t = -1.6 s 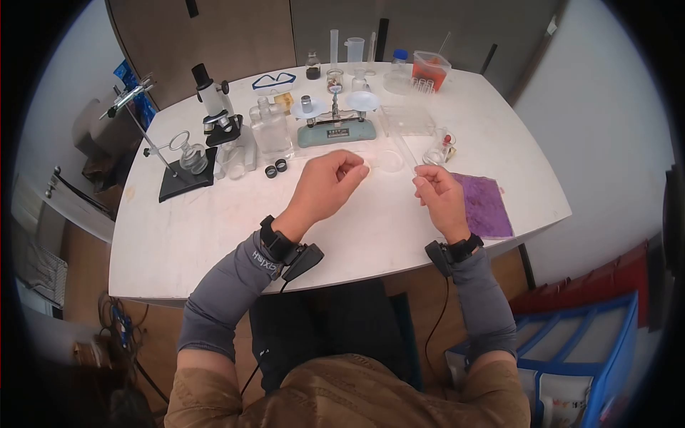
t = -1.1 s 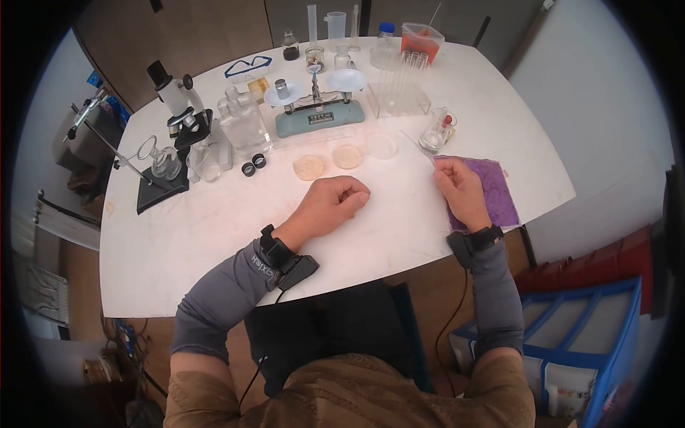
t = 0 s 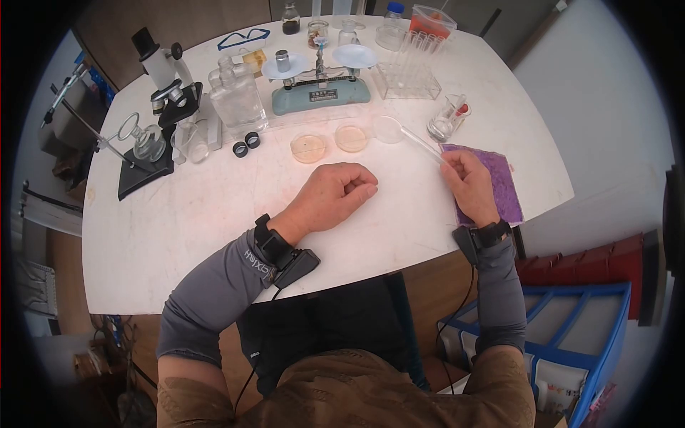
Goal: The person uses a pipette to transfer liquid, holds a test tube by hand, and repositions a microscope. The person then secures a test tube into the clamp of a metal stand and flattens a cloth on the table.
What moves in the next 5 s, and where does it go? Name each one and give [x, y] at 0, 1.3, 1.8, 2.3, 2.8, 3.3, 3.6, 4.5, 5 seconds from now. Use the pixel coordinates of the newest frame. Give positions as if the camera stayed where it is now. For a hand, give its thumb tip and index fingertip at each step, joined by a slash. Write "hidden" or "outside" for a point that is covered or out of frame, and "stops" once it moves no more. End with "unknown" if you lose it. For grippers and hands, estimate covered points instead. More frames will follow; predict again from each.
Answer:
clear glass test tube: [422, 143] [422, 143] [423, 143] [422, 144] [423, 143] [422, 143] [422, 142] [419, 109] [328, 123]
left hand: [370, 191]/[369, 188] [370, 192]/[371, 186] [370, 191]/[371, 186] [370, 191]/[371, 186] [371, 191]/[370, 187] [370, 191]/[370, 187] [370, 192]/[371, 186] [363, 169]/[366, 163] [323, 108]/[322, 92]
right hand: [445, 168]/[445, 159] [444, 168]/[445, 159] [444, 168]/[446, 158] [444, 167]/[445, 159] [444, 167]/[445, 158] [444, 166]/[445, 158] [444, 166]/[445, 158] [433, 129]/[420, 121] [342, 139]/[329, 132]

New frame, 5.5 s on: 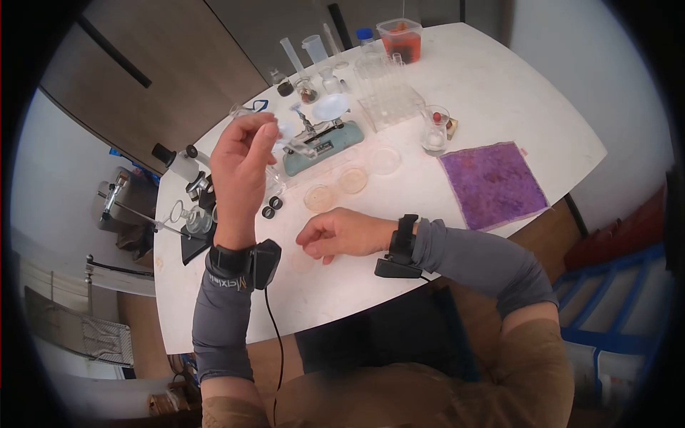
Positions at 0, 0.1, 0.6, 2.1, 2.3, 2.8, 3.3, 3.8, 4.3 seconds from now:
clear glass test tube: [293, 143] [316, 127] [367, 96] [378, 106] hidden hidden hidden hidden hidden
left hand: [271, 126]/[271, 115] [299, 105]/[292, 90] [363, 75]/[344, 41] [370, 87]/[357, 61] [326, 108]/[316, 89] [270, 244]/[278, 257] [269, 261]/[274, 262] stops
right hand: [308, 247]/[301, 243] [300, 268]/[296, 261] [302, 276]/[304, 279] [304, 275]/[305, 278] [304, 276]/[305, 278] [299, 268]/[296, 269] [365, 263]/[360, 257] [423, 217]/[415, 212] [421, 118]/[431, 109]

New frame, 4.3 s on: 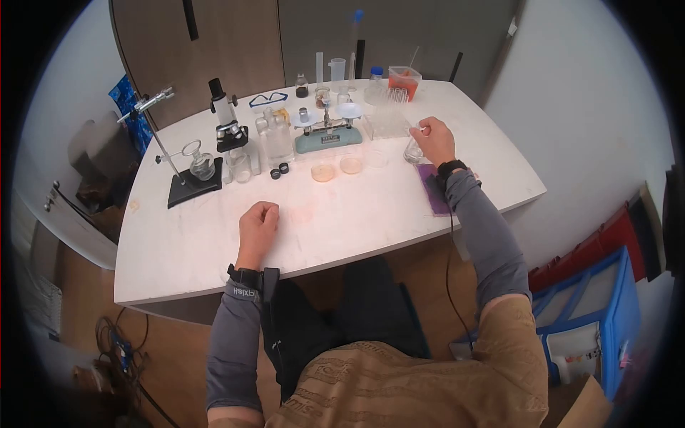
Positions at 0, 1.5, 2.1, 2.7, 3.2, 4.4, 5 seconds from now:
thin clear pipette: [414, 127] [394, 149] hidden hidden hidden hidden hidden
right hand: [414, 131]/[421, 127] [407, 144]/[408, 144] [406, 150]/[406, 150] stops

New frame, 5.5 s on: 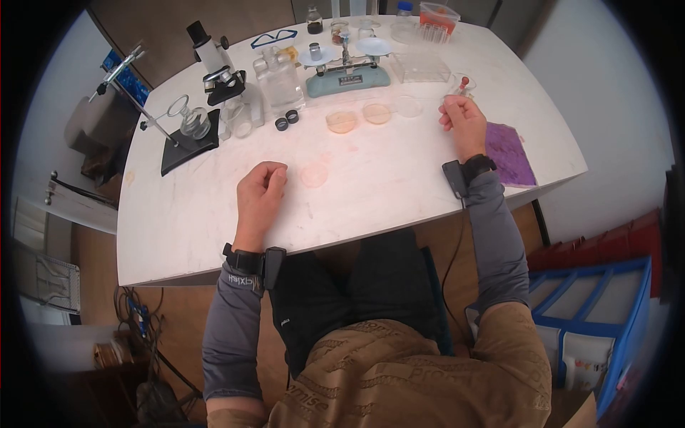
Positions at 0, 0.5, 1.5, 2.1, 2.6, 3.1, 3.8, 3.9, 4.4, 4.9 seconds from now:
right hand: [448, 99]/[445, 100] [440, 101]/[439, 102] [438, 102]/[435, 102] [449, 99]/[448, 100] [446, 103]/[445, 104] [447, 102]/[446, 103] [397, 91]/[396, 92] [398, 94]/[398, 95] unknown

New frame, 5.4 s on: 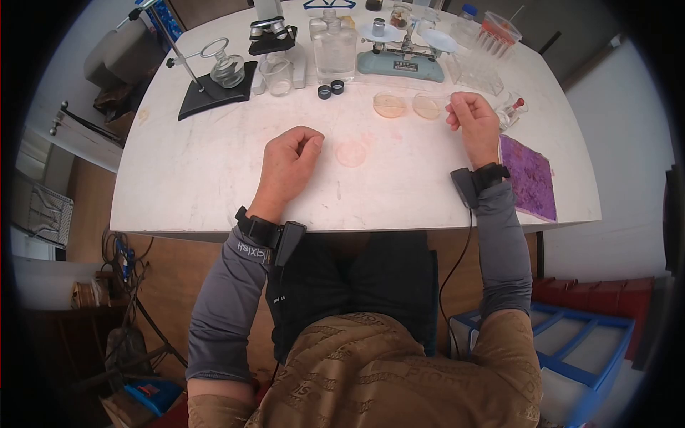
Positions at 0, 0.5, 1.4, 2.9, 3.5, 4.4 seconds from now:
thin clear pipette: [427, 100] [427, 101] [432, 102] [423, 100] [446, 89] [525, 108]
right hand: [453, 98]/[450, 98] [452, 99]/[450, 97] [461, 100]/[457, 101] [451, 97]/[448, 97] [486, 96]/[482, 92] [551, 94]/[552, 86]

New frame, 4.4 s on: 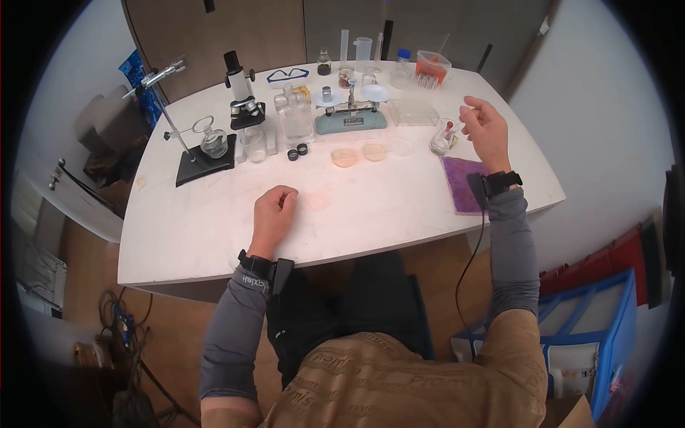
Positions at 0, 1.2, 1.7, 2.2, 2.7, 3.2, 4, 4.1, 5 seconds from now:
left hand: [293, 196]/[295, 195] [287, 189]/[290, 192] [209, 85]/[210, 80] [226, 76]/[234, 79] [224, 73]/[232, 79] [223, 78]/[231, 83] [225, 76]/[233, 78] [225, 77]/[232, 79] [345, 168]/[332, 144]
right hand: [464, 109]/[466, 102] [303, 193]/[296, 189] [301, 194]/[296, 194] [301, 194]/[296, 196] [302, 194]/[298, 196] [301, 194]/[298, 197] [302, 195]/[300, 197] [302, 195]/[300, 197] [315, 237]/[310, 236]

